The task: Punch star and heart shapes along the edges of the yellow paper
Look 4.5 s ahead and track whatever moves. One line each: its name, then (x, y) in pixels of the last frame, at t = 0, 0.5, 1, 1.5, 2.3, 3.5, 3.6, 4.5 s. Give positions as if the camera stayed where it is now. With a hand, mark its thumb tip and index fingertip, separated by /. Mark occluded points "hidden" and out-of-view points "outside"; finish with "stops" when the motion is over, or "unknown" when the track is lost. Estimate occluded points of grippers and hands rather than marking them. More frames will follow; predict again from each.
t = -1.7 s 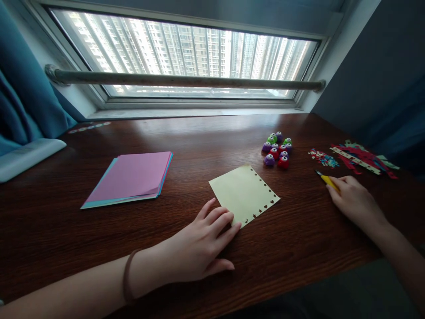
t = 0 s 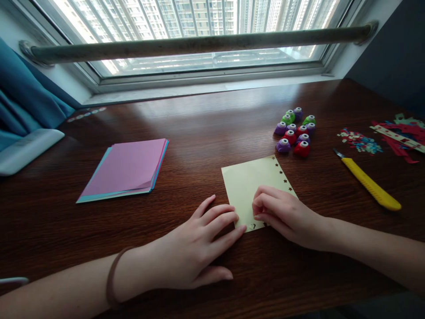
right hand: (259, 213)/(262, 219) (257, 215)/(261, 219) (263, 202)/(264, 206) (262, 215)/(260, 210) (268, 207)/(265, 197) (265, 218)/(258, 207) (265, 218)/(258, 207) (267, 214)/(268, 213)

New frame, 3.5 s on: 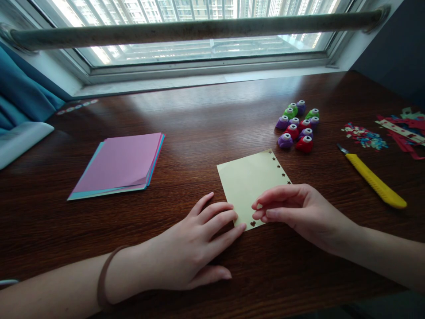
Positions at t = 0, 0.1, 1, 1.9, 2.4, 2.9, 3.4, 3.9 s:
yellow paper with punched edges: (253, 185) (253, 185) (253, 185) (253, 185) (253, 185) (247, 184) (241, 184) (227, 186)
tiny yellow paper cutout: (259, 206) (260, 207) (267, 211) (263, 200) (266, 194) (366, 98) hidden hidden
right hand: (267, 218)/(259, 205) (267, 218)/(259, 205) (269, 213)/(270, 212) (268, 202)/(268, 190) (270, 196)/(270, 190) (369, 100)/(366, 93) (375, 113)/(374, 109) (378, 111)/(373, 105)

